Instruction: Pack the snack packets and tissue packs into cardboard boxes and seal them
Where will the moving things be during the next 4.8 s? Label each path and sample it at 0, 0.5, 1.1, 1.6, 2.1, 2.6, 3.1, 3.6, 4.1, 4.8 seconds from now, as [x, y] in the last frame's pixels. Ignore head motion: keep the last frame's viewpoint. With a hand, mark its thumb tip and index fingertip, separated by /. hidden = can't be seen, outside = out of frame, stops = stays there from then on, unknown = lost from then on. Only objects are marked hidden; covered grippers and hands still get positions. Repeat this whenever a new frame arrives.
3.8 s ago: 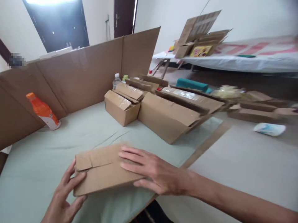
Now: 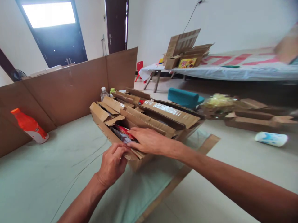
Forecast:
cardboard box with torn end flap: [129, 144] [130, 144] [125, 144] [125, 144] [125, 144] [127, 140] [129, 146] [123, 142] [123, 142] [76, 202]
white and red snack packets: [123, 134] [123, 132] [88, 182] [73, 169] [58, 138] stops
beige and orange snack packet: hidden hidden hidden hidden hidden hidden [127, 137] [84, 163] [54, 151] [52, 153]
left hand: [122, 155]/[129, 154] [124, 155]/[131, 155] [60, 203]/[85, 180] [66, 170]/[68, 164] [114, 149]/[112, 128] [116, 148]/[120, 148] [122, 149]/[124, 146] [66, 176]/[76, 167] [46, 151]/[48, 150] outside/[51, 186]
right hand: [129, 140]/[127, 138] [130, 130]/[130, 134] [80, 178]/[89, 182] [100, 139]/[100, 138] [130, 142]/[131, 143] [117, 142]/[127, 146] [120, 130]/[125, 136] [82, 157]/[86, 165] [128, 143]/[128, 132] [104, 192]/[92, 165]

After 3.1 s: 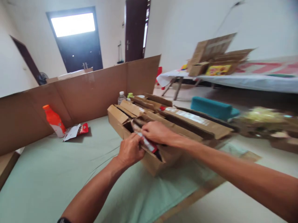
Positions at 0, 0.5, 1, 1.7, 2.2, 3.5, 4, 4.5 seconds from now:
cardboard box with torn end flap: [150, 147] [146, 141] [146, 141] [101, 187] [8, 181] outside hidden hidden
beige and orange snack packet: [145, 139] [102, 158] [71, 144] [69, 146] stops
left hand: [141, 149]/[144, 147] [90, 164]/[96, 159] [67, 143]/[68, 142] [84, 218]/[73, 173] [19, 189]/outside outside unknown
right hand: [140, 131]/[145, 138] [107, 149]/[110, 156] [150, 143]/[148, 133] [124, 185]/[114, 158] [118, 192]/[114, 181] [115, 194]/[110, 185] [114, 190]/[109, 182] [118, 119]/[122, 116]

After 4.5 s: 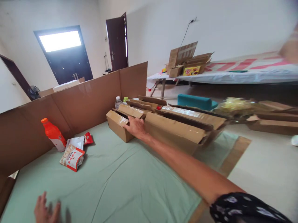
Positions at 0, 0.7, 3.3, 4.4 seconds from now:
small taped cardboard box: [120, 126] [140, 196] hidden outside
small open cardboard box: [132, 112] [132, 112] [124, 143] [130, 185]
pink and white snack packets: hidden [134, 191] [102, 136] [102, 136]
purple tissue pack: hidden hidden [118, 135] [117, 169]
left hand: [56, 198]/[46, 190] [106, 213]/[113, 198] [54, 204]/[47, 185] unknown
right hand: [122, 123]/[125, 120] [170, 196]/[158, 207] [130, 137]/[128, 139] [123, 175]/[109, 166]

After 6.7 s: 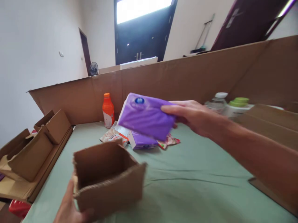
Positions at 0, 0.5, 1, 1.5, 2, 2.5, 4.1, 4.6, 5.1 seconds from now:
small open cardboard box: [108, 180] [94, 145] [85, 122] stops
long cardboard box: [279, 180] [279, 180] outside outside outside outside [85, 147] stops
purple tissue pack: [148, 116] [137, 109] stops
silver-white snack packet: hidden hidden outside outside hidden hidden [149, 122] stops
small red snack packet: hidden hidden hidden outside outside outside [129, 117] stops
right hand: [153, 111]/[158, 121] [225, 139]/[222, 128] outside outside/[207, 215] unknown

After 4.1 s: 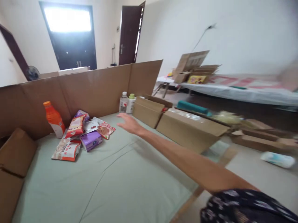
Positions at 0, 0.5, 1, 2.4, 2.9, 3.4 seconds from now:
long cardboard box with shiny tape: [192, 130] [193, 131] [154, 213] hidden hidden [35, 145]
cardboard box with raised flaps: [150, 111] [150, 111] [150, 111] [150, 111] [156, 113] [162, 135]
right hand: [118, 122]/[118, 116] [193, 126]/[195, 127] unknown

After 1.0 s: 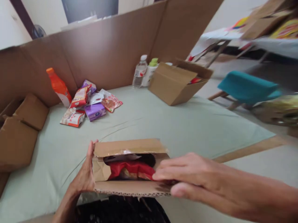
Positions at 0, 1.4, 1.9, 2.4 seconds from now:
long cardboard box with shiny tape: [130, 168] hidden hidden [41, 113]
cardboard box with raised flaps: [179, 82] [179, 82] [172, 85] [165, 110]

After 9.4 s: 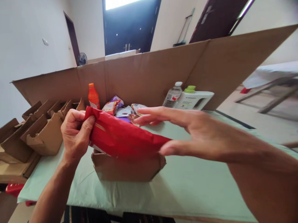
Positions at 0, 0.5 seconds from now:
cardboard box with raised flaps: [128, 166] [132, 158]
large red snack bag with barcode: [123, 138] [163, 107]
left hand: [97, 115]/[87, 122] [109, 161]/[115, 159]
right hand: [146, 148]/[132, 125] [157, 125]/[164, 133]

